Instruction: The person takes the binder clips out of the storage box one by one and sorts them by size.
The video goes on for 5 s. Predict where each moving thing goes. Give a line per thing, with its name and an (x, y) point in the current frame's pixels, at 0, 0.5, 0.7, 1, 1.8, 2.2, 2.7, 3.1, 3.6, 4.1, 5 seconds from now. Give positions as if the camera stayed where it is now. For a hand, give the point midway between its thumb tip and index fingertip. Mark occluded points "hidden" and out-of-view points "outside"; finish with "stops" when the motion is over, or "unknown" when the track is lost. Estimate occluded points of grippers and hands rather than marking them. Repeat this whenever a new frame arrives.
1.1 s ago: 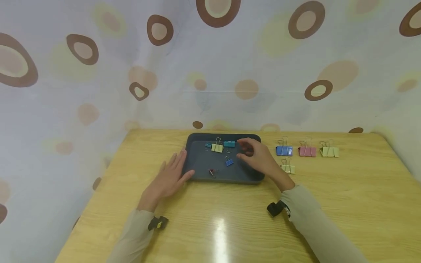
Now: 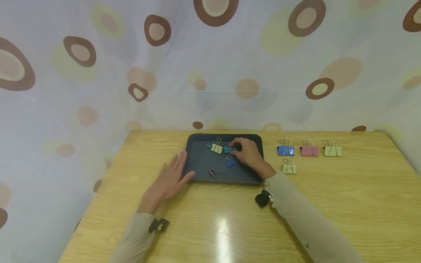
medium teal binder clip: (230, 150) (232, 149) (231, 149) (235, 154) (241, 154) (249, 154) (261, 154) (273, 157) (290, 157) (305, 164) (314, 171)
right hand: (234, 149) (236, 147) (237, 147) (239, 147) (248, 152) (255, 151) (266, 153) (276, 155) (293, 156) (308, 161) (317, 166)

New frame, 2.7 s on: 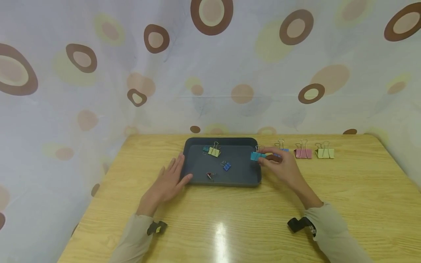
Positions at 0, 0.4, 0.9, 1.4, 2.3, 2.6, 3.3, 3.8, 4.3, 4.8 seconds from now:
medium teal binder clip: (257, 156) (268, 158) (285, 159) (299, 166) (308, 172) stops
right hand: (261, 156) (271, 157) (287, 157) (302, 162) (310, 167) (310, 168) (311, 157) (289, 159) (265, 162) (242, 158)

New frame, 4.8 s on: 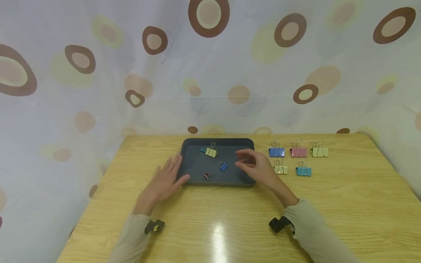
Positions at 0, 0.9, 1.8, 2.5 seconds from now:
medium yellow binder clip: (211, 152) (211, 152) (211, 154) (220, 155)
right hand: (240, 158) (220, 151) (216, 152) (224, 152)

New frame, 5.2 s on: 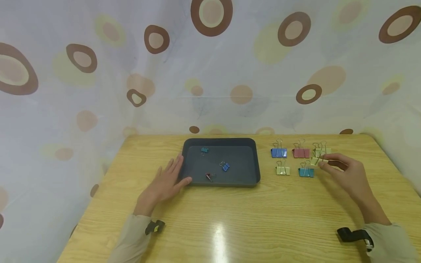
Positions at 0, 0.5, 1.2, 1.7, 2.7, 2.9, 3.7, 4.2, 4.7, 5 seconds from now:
medium yellow binder clip: (318, 161) (326, 168) (329, 173) stops
right hand: (321, 160) (330, 166) (331, 169) (335, 166) (316, 158) (304, 159) (256, 158) (234, 161) (228, 166) (228, 168)

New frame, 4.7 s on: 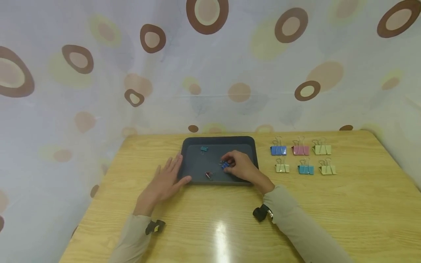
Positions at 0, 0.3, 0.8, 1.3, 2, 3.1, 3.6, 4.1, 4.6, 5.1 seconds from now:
small blue binder clip: (225, 165) (225, 166) (226, 168) (237, 164) (262, 173) (281, 182) (284, 183) stops
right hand: (227, 165) (228, 166) (228, 167) (240, 163) (266, 171) (284, 179) (288, 180) (289, 178) (286, 172) (265, 173)

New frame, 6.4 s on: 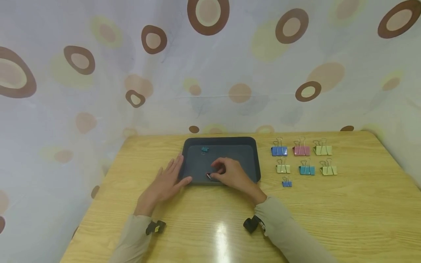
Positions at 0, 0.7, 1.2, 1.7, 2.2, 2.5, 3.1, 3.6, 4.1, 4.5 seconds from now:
small pink binder clip: (209, 175) (214, 174) (217, 169) (229, 168) (244, 166) (254, 169) (270, 174) (281, 171) (291, 170) (300, 176)
right hand: (216, 170) (216, 172) (220, 169) (232, 168) (247, 167) (256, 169) (270, 170) (282, 166) (292, 167) (301, 173)

